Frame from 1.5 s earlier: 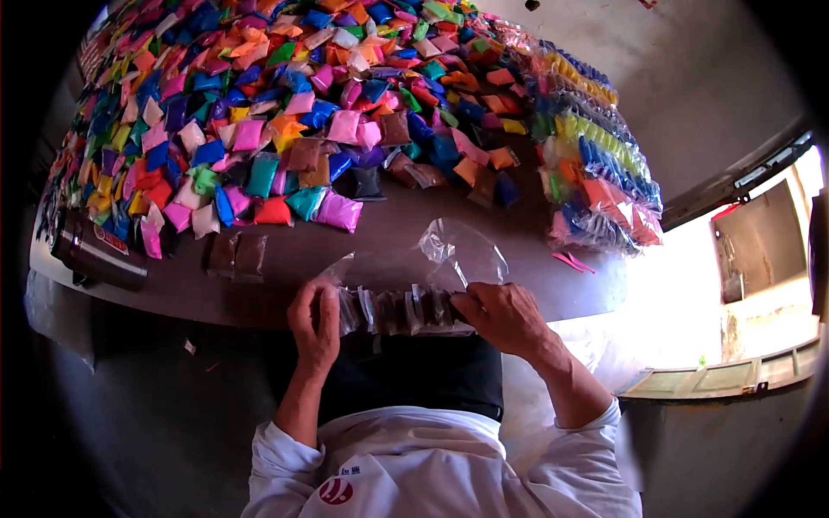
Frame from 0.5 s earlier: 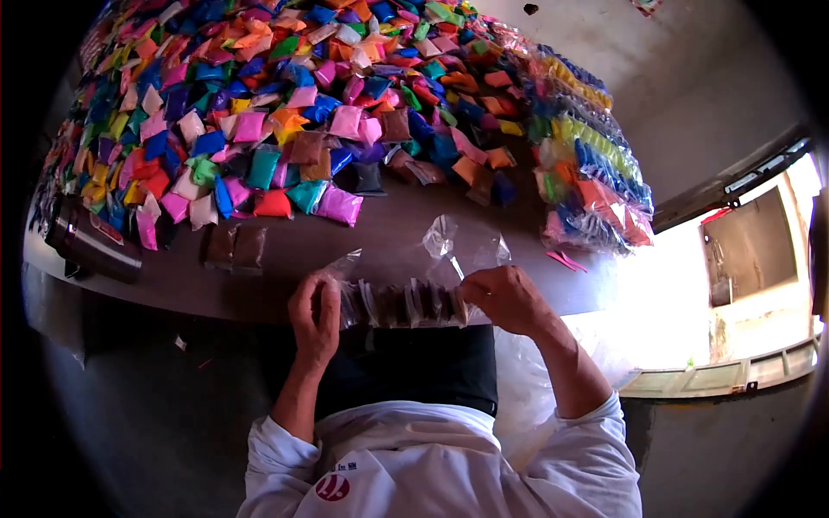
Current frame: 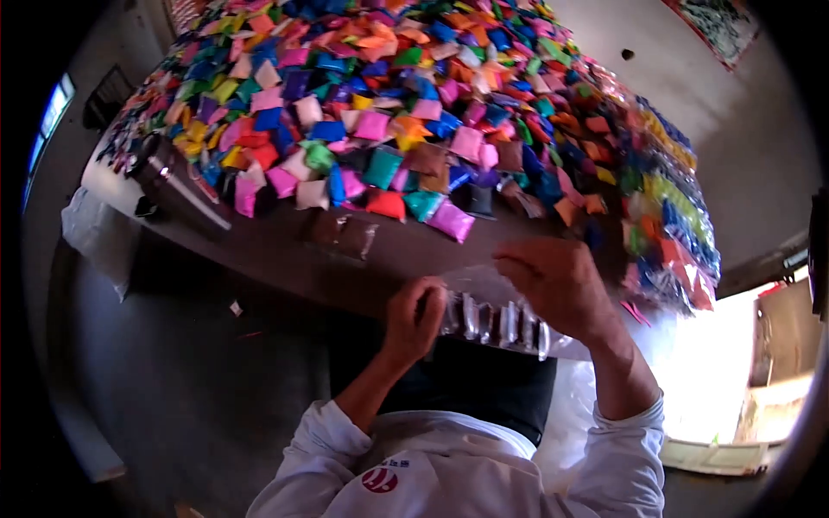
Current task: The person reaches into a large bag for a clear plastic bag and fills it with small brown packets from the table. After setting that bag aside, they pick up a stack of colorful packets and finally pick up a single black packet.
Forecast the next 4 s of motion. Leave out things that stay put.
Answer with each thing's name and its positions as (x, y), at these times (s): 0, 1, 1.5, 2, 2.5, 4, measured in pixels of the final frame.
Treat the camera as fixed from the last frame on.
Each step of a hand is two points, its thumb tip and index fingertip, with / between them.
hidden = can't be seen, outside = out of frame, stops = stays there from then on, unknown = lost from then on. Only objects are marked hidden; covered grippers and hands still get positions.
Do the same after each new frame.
clear plastic bag of brown packets: (492, 317) (464, 325) (461, 327) (500, 318) (503, 320) (508, 319)
small stack of brown packets: (342, 234) (315, 236) (436, 277) (588, 324) (561, 330) hidden
right hand: (507, 263)/(502, 251) (328, 245)/(325, 214) (323, 250)/(321, 210) (581, 346)/(590, 307) (560, 334)/(570, 320) (548, 353)/(556, 315)

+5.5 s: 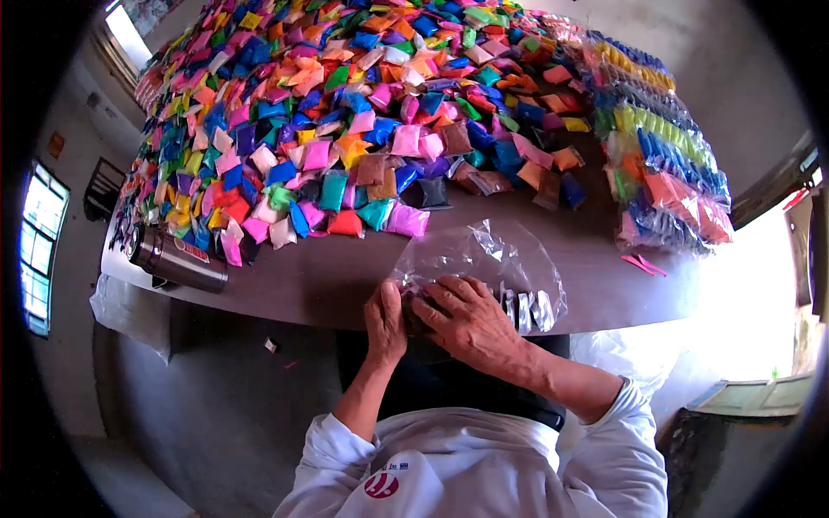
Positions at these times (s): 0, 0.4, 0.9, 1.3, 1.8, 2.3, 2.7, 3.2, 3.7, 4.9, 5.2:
clear plastic bag of brown packets: (482, 295) (486, 293) (482, 302) (478, 297) (469, 280) (485, 283) (497, 286) (503, 285) (501, 283) (496, 290) (508, 289)
left hand: (389, 284)/(405, 292) (400, 285)/(408, 290) (409, 289)/(409, 289) (403, 280)/(406, 283) (372, 233)/(382, 241) (470, 273)/(454, 258) (460, 271)/(449, 268) (458, 265)/(446, 265) (457, 266)/(447, 266) (462, 269)/(450, 268) (461, 270)/(451, 273)
right hand: (433, 327)/(417, 301) (440, 325)/(427, 300) (498, 341)/(492, 298) (501, 327)/(487, 299) (492, 273)/(482, 269) (494, 272)/(485, 268) (507, 265)/(499, 250) (535, 292)/(532, 257) (518, 289)/(515, 256) (504, 282)/(492, 260) (555, 284)/(546, 259)

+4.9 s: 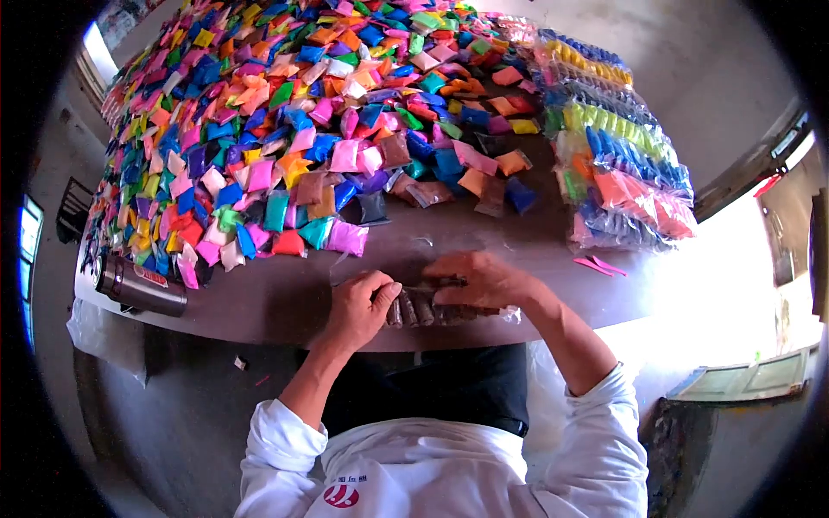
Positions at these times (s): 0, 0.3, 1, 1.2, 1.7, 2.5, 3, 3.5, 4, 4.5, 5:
clear plastic bag of brown packets: (435, 304) (448, 302) (448, 303) (447, 303) (437, 307) (428, 308) (449, 308) stops
left hand: (398, 285)/(388, 285) (399, 286)/(389, 290) (398, 287)/(387, 286) (398, 288)/(390, 289) (400, 289)/(391, 291) (404, 290)/(392, 292) (405, 293)/(395, 296) stops
right hand: (443, 296)/(431, 273) (497, 295)/(487, 270) (497, 308)/(498, 277) (482, 298)/(481, 266) (452, 296)/(450, 279) (433, 305)/(428, 288) (498, 296)/(497, 283) (496, 291)/(490, 281) (494, 303)/(487, 281) (473, 313)/(465, 284) (502, 287)/(498, 268)

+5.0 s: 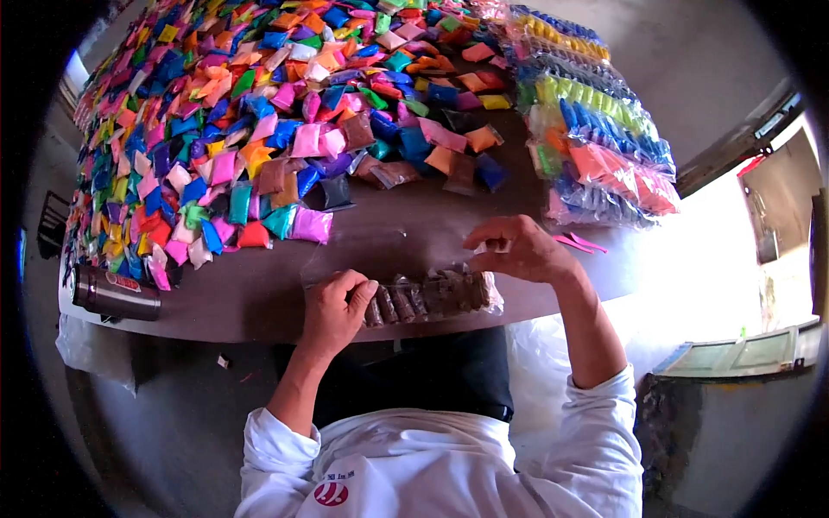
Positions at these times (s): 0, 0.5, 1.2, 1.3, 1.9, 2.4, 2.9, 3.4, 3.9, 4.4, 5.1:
clear plastic bag of brown packets: (422, 297) (425, 297) (398, 301) (396, 300) (394, 297) (392, 293) (399, 296) (398, 302) (392, 302) (381, 304) (383, 302)
left hand: (373, 283)/(365, 288) (373, 283)/(363, 288) (375, 283)/(364, 285) (375, 283)/(364, 285) (373, 280)/(366, 285) (376, 279)/(366, 284) (376, 283)/(369, 281) (378, 285)/(370, 284) (373, 294)/(363, 291) (278, 281)/(296, 296) (311, 301)/(305, 309)
right hand: (473, 269)/(468, 249) (476, 288)/(474, 269) (414, 291)/(418, 283) (413, 291)/(417, 285) (400, 283)/(406, 280) (406, 275)/(406, 264) (388, 246)/(392, 234) (391, 284)/(390, 276) (397, 291)/(390, 280) (402, 297)/(387, 292) (403, 304)/(392, 297)

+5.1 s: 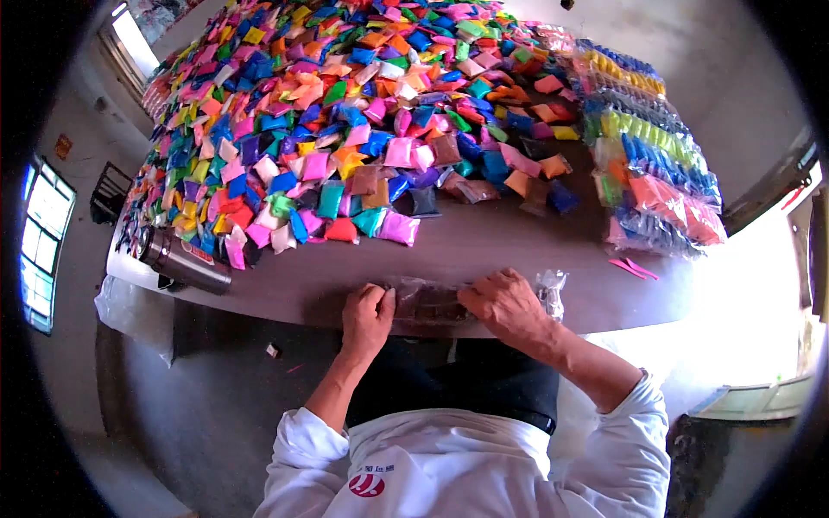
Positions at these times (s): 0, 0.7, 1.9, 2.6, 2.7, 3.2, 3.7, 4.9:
clear plastic bag of brown packets: (460, 302) (477, 303) (479, 298) (477, 297) (477, 297) (473, 298) (476, 298) (485, 291)
right hand: (478, 304)/(470, 297) (576, 264)/(566, 302) (571, 283)/(566, 290) (562, 294)/(564, 292) (561, 295)/(565, 291) (552, 313)/(562, 286) (490, 323)/(489, 297) (489, 309)/(475, 290)

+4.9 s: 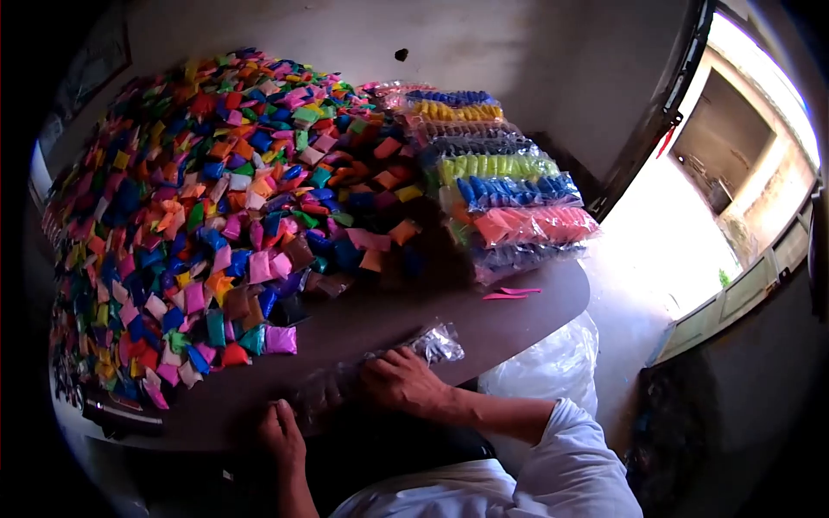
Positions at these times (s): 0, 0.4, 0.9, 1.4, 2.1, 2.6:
clear plastic bag of brown packets: (373, 373) (389, 358) (392, 349) (386, 358) (500, 183) (526, 115)
right hand: (382, 387)/(362, 376) (392, 357)/(386, 351) (398, 343)/(392, 339) (396, 373)/(383, 340) (511, 202)/(504, 180) (519, 116)/(524, 109)

